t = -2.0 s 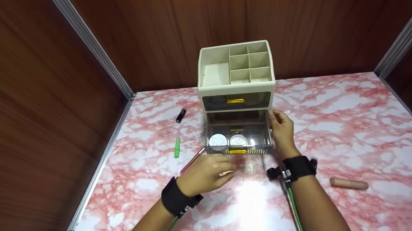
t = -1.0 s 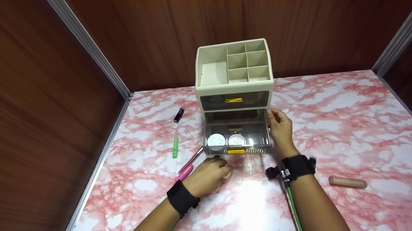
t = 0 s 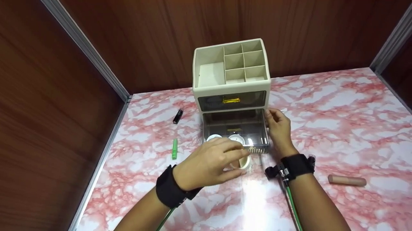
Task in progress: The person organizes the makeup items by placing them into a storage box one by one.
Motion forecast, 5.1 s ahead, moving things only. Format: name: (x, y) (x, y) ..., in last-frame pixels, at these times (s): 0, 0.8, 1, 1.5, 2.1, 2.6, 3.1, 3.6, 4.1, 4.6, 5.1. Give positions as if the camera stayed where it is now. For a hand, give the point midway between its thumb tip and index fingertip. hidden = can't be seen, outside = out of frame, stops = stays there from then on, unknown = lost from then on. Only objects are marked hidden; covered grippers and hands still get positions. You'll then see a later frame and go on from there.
round cream concealer palette: (240, 161) (250, 134) (251, 132) (252, 133) (254, 137) (255, 138) (255, 142) stops
left hand: (252, 160) (260, 134) (261, 130) (261, 132) (260, 137) (260, 138) (262, 136) (240, 122) (195, 107) (196, 101) (202, 102)

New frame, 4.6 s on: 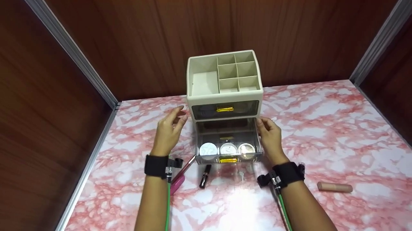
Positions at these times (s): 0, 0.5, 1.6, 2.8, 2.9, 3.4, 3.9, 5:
round cream concealer palette: hidden hidden (272, 134) (246, 127) (238, 131) (221, 137) (212, 136) (205, 137)
right hand: (259, 117) (260, 118) (272, 133) (245, 122) (237, 127) (222, 136) (216, 138) (209, 137)

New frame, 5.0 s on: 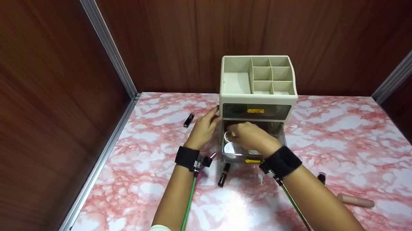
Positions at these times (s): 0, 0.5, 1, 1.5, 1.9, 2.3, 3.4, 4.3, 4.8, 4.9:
clear middle drawer with gold handle: (253, 143) (253, 143) (253, 143) (253, 143) (253, 143) (253, 143) (253, 143) (253, 136) (253, 132) (252, 131)
left hand: (225, 108) (225, 109) (225, 110) (220, 115) (219, 122) (218, 141) (225, 159) (225, 147) (225, 139) (225, 137)
right hand: (234, 136) (233, 137) (243, 131) (260, 129) (293, 140) (301, 150) (288, 161) (286, 147) (285, 137) (284, 135)

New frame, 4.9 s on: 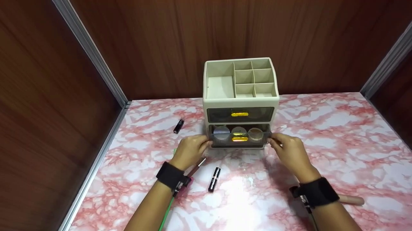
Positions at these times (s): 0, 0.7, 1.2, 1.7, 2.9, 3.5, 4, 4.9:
clear bottom drawer with gold handle: (238, 144) (238, 144) (238, 144) (237, 142) (238, 149) (240, 155) (239, 160) (240, 160)
left hand: (212, 142) (212, 134) (211, 131) (212, 124) stops
right hand: (271, 137) (271, 130) (258, 137) (241, 144) (243, 156) (246, 166) (245, 174) (250, 178)

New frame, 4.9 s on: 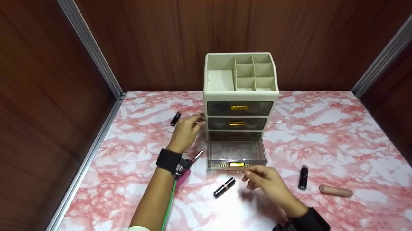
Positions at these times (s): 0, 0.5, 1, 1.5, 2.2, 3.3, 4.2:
slim red lip pencil with silver cap: (195, 158) (195, 158) (195, 158) (195, 158) (195, 158) (196, 157) (187, 150)
left hand: (208, 117) (208, 117) (207, 117) (207, 117) (206, 118) (198, 158) (196, 141)
right hand: (247, 170) (282, 132) (289, 107) (272, 115) stops

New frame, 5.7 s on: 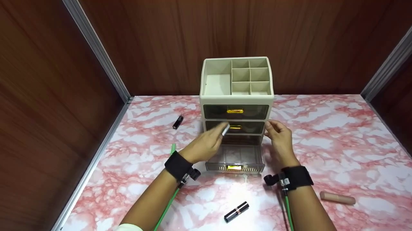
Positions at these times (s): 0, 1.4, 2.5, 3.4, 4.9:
black lipstick with metallic band: (236, 212) (236, 212) (236, 212) (236, 212) (230, 192)
slim red lip pencil with silver cap: (222, 133) (220, 138) hidden (210, 154) (210, 154)
left hand: (229, 127) (220, 148) (223, 144) (214, 159) (236, 189)

